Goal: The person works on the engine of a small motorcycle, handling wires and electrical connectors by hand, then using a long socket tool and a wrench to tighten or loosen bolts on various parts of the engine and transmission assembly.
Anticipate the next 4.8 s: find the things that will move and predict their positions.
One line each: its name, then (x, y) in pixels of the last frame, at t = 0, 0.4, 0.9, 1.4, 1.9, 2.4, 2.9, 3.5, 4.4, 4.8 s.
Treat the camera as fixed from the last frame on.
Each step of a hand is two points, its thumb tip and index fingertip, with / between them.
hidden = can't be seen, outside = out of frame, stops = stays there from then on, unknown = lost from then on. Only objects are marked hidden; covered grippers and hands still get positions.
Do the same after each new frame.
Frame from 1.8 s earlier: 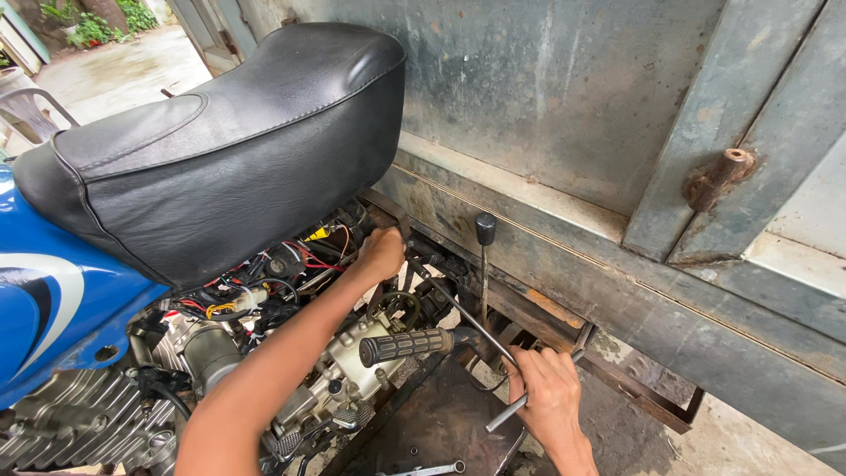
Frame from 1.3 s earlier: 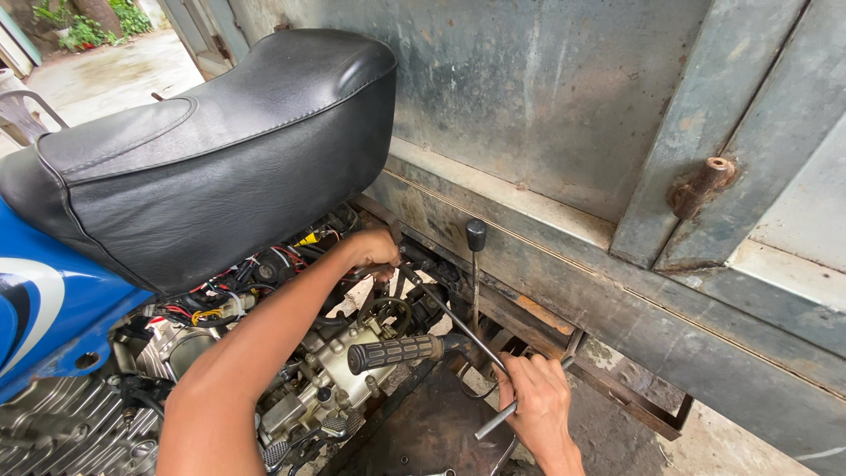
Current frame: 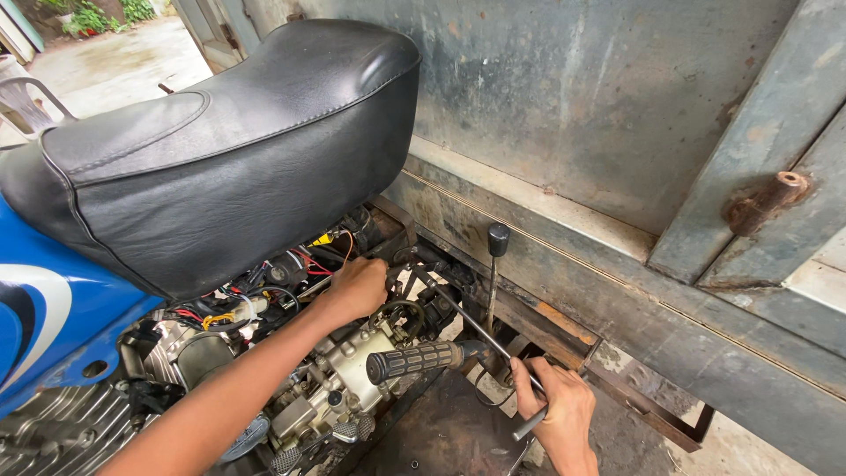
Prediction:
left hand: (373, 293)/(380, 294) (378, 262)/(391, 264) (384, 251)/(398, 252) (406, 249)/(393, 249) (390, 267)/(389, 272) (360, 290)/(369, 304) (356, 291)/(376, 298) (386, 269)/(385, 281) (381, 288)/(379, 293) (373, 279)/(379, 282)
right hand: (516, 363)/(525, 377) (513, 362)/(525, 381) (508, 365)/(524, 380) (509, 365)/(526, 382) (511, 364)/(527, 382) (510, 363)/(527, 380) (511, 362)/(527, 380) (540, 362)/(534, 391) (513, 368)/(519, 385) (513, 377)/(521, 389)

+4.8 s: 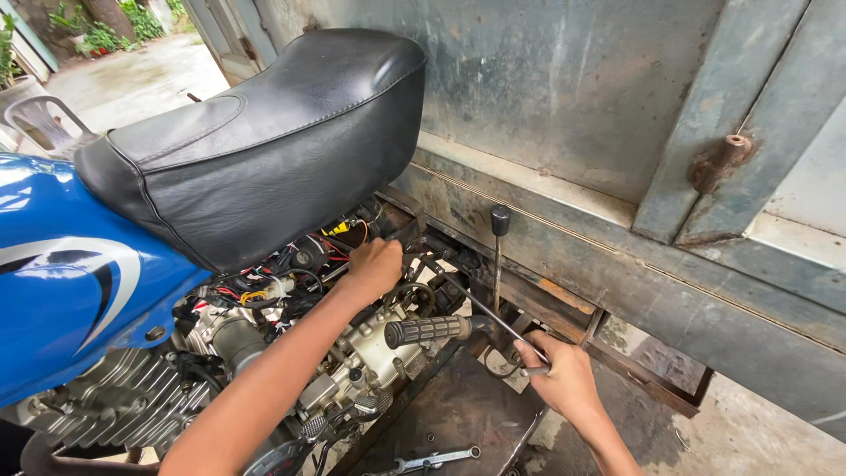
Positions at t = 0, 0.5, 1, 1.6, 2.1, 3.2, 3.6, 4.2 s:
long T-handle socket wrench: (497, 320) (496, 316) (493, 318) (494, 316) (492, 314) (490, 313) (490, 311) (495, 302)
left hand: (387, 263)/(393, 265) (383, 263)/(387, 273) (370, 262)/(378, 276) (392, 242)/(399, 254) (397, 235)/(409, 234) (390, 248)/(400, 256) (387, 253)/(393, 266) (402, 245)/(406, 261)
right hand: (519, 345)/(527, 357) (522, 348)/(528, 355) (520, 352)/(528, 363) (523, 354)/(535, 356) (522, 352)/(533, 355) (521, 350)/(533, 354) (521, 350)/(532, 355) (551, 323)/(542, 354)

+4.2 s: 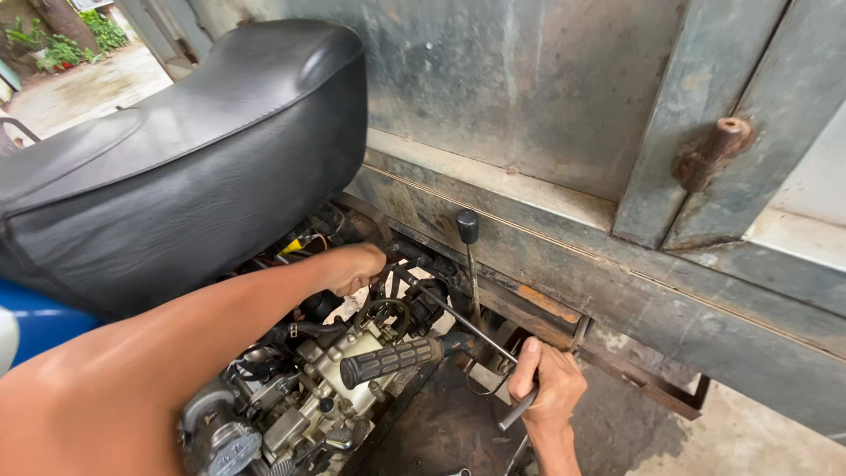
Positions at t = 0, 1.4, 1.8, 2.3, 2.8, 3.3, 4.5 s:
long T-handle socket wrench: (469, 325) (474, 334) (510, 358) outside (462, 435) (452, 435) (452, 435)
silver combination wrench: hidden hidden (320, 301) (398, 443) (389, 451) stops
left hand: (367, 262)/(373, 280) (372, 274)/(366, 281) (299, 342)/(296, 333) outside/(385, 457) outside (377, 472)/outside (341, 338)/(351, 335)
right hand: (536, 342)/(529, 377) (500, 364)/(510, 369) (544, 395)/(557, 396) outside outside (477, 346)/(470, 332) (404, 274)/(377, 229)

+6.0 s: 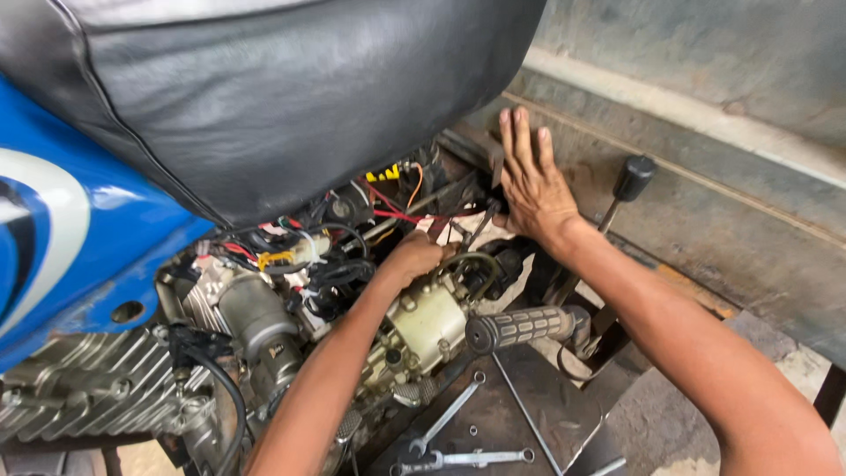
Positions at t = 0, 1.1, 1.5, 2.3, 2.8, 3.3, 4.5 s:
left hand: (460, 247)/(441, 259) (459, 247)/(439, 251) (437, 250)/(432, 254) (453, 245)/(455, 249) (459, 243)/(458, 244) (459, 244)/(461, 245) (454, 233)/(465, 225)
right hand: (499, 223)/(490, 139) (471, 240)/(478, 226) (473, 231)/(478, 218) (496, 201)/(497, 142) (514, 201)/(485, 154) (473, 231)/(488, 219) (497, 213)/(496, 213)

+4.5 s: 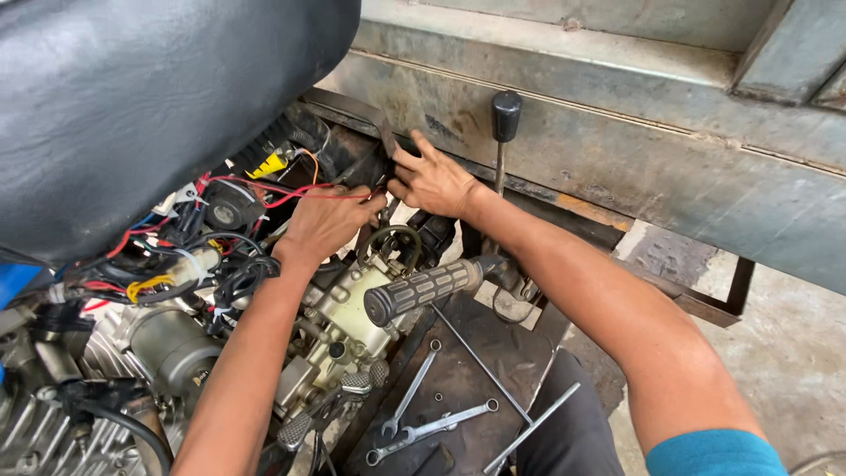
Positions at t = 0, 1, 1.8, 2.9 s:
right hand: (401, 184)/(400, 184) (404, 197)/(400, 191) (407, 192)/(403, 186) (390, 211)/(391, 192)

